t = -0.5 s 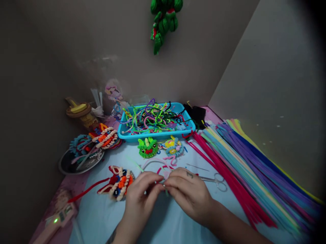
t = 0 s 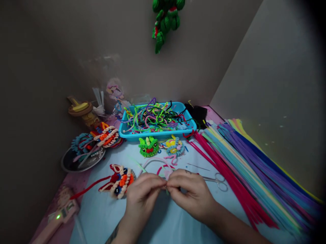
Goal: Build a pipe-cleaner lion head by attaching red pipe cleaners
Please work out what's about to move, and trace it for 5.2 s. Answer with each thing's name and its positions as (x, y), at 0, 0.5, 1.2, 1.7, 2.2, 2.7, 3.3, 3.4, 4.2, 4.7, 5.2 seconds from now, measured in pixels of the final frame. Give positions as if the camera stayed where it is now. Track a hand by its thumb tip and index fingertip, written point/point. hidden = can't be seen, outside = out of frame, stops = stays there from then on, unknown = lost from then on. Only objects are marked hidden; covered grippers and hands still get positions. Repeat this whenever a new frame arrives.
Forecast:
tiny gold bead: hidden hidden (160, 183) (163, 183) (163, 181) (162, 182) (161, 183) (161, 183) (165, 192) (167, 195) (172, 193)
left hand: (162, 185)/(169, 186) (165, 180)/(165, 184) (162, 180)/(162, 185) (163, 180)/(164, 186) (161, 179)/(163, 187) (160, 181)/(162, 189) (161, 181)/(162, 186) (161, 181)/(162, 186) (165, 189)/(164, 195) (167, 191)/(165, 199) (170, 190)/(170, 198)
right hand: (172, 185)/(166, 194) (172, 183)/(165, 186) (184, 171)/(180, 178) (173, 184)/(169, 186) (170, 185)/(164, 186) (169, 186)/(163, 191) (178, 182)/(176, 187) (178, 184)/(171, 186) (169, 189)/(166, 194) (169, 189)/(170, 198) (176, 189)/(176, 201)

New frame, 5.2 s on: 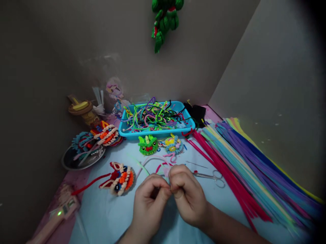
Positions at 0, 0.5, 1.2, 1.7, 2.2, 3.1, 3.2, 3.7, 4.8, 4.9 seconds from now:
tiny gold bead: (171, 188) (167, 185) (166, 182) (155, 178) (126, 182) (123, 184) (122, 184) (118, 174) (66, 199) (61, 201)
left hand: (169, 186)/(169, 193) (164, 179)/(164, 185) (164, 180)/(166, 187) (156, 173)/(157, 185) (126, 181)/(131, 192) (117, 186)/(129, 184) (120, 183)/(130, 186) (117, 176)/(124, 182) unknown
right hand: (175, 184)/(175, 196) (172, 185)/(171, 194) (170, 182)/(170, 191) (171, 178)/(173, 184) (131, 189)/(122, 189) (131, 182)/(123, 185) (131, 182)/(122, 185) (131, 182)/(116, 177) (87, 196)/(75, 197) (87, 196)/(78, 196)

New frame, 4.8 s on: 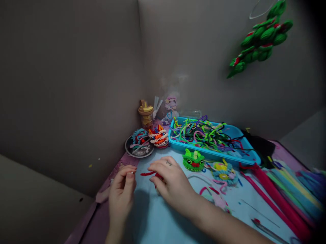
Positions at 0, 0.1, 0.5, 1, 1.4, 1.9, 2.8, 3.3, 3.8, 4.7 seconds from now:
red, orange and cream pipe-cleaner lion head with red stems: (158, 178) (158, 178) (166, 185) (165, 187) (166, 189) (165, 187) (165, 189) (159, 193) (157, 193) (155, 194)
tiny gold bead: (138, 171) (135, 171) (147, 172) (148, 172) (148, 172) (148, 174) (148, 177) stops
right hand: (152, 177)/(147, 173) (149, 177)/(145, 174) (155, 175)/(153, 181) (157, 175)/(156, 184) (157, 177)/(155, 184) (159, 176)/(157, 184) (158, 178)/(157, 188) (158, 179)/(155, 187) (155, 178)/(152, 183) (157, 178)/(155, 183)

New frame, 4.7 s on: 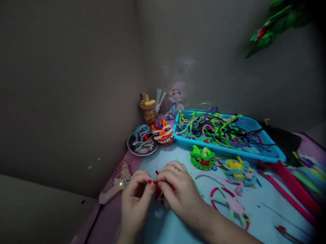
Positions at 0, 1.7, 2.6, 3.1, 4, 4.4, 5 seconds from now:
red, orange and cream pipe-cleaner lion head with red stems: (161, 193) (160, 198) (165, 193) (170, 197) (172, 188) (170, 182) (163, 199)
left hand: (152, 182)/(152, 186) (147, 186)/(150, 187) (148, 186)/(155, 187) (152, 185)/(157, 188) (150, 181)/(156, 186) (148, 179)/(155, 184) (148, 177)/(147, 163)

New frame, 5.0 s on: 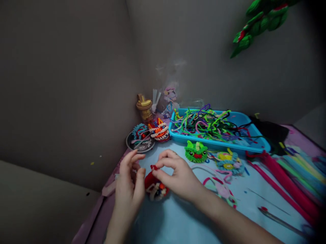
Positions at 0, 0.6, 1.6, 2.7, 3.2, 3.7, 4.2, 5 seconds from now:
red, orange and cream pipe-cleaner lion head with red stems: (156, 186) (164, 187) (164, 190) (157, 189) (155, 188) (162, 165) (172, 172) (185, 166)
left hand: (143, 169)/(142, 156) (155, 169)/(148, 158) (156, 173)/(148, 162) (147, 165)/(138, 156) (148, 165)/(140, 155) (156, 143)/(150, 135) (178, 139)/(168, 128) (178, 141)/(170, 129)
right hand: (155, 170)/(153, 173) (155, 166)/(155, 166) (152, 166)/(154, 169) (154, 169)/(148, 170) (152, 172)/(147, 172) (166, 148)/(166, 155) (173, 156)/(172, 157) (175, 149)/(174, 153)

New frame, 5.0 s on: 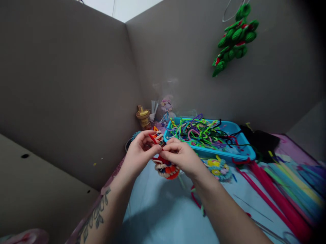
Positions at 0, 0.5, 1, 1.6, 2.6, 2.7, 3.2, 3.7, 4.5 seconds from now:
red, orange and cream pipe-cleaner lion head with red stems: (167, 167) (172, 168) (174, 164) (175, 164) (165, 163) (166, 166) (163, 171) (165, 174) (170, 177)
left hand: (162, 146)/(157, 136) (165, 154)/(166, 141) (170, 157)/(162, 136) (169, 155)/(160, 138) (171, 140)/(163, 147) (171, 137)/(163, 144) (169, 136)/(161, 143) (168, 135)/(160, 142) (171, 151)/(166, 154)
right hand: (160, 152)/(160, 156) (170, 148)/(172, 150) (170, 148)/(172, 151) (172, 147)/(173, 150) (168, 154)/(166, 153) (168, 154)/(165, 153) (165, 156)/(166, 158) (165, 158)/(166, 158) (166, 158)/(168, 162)

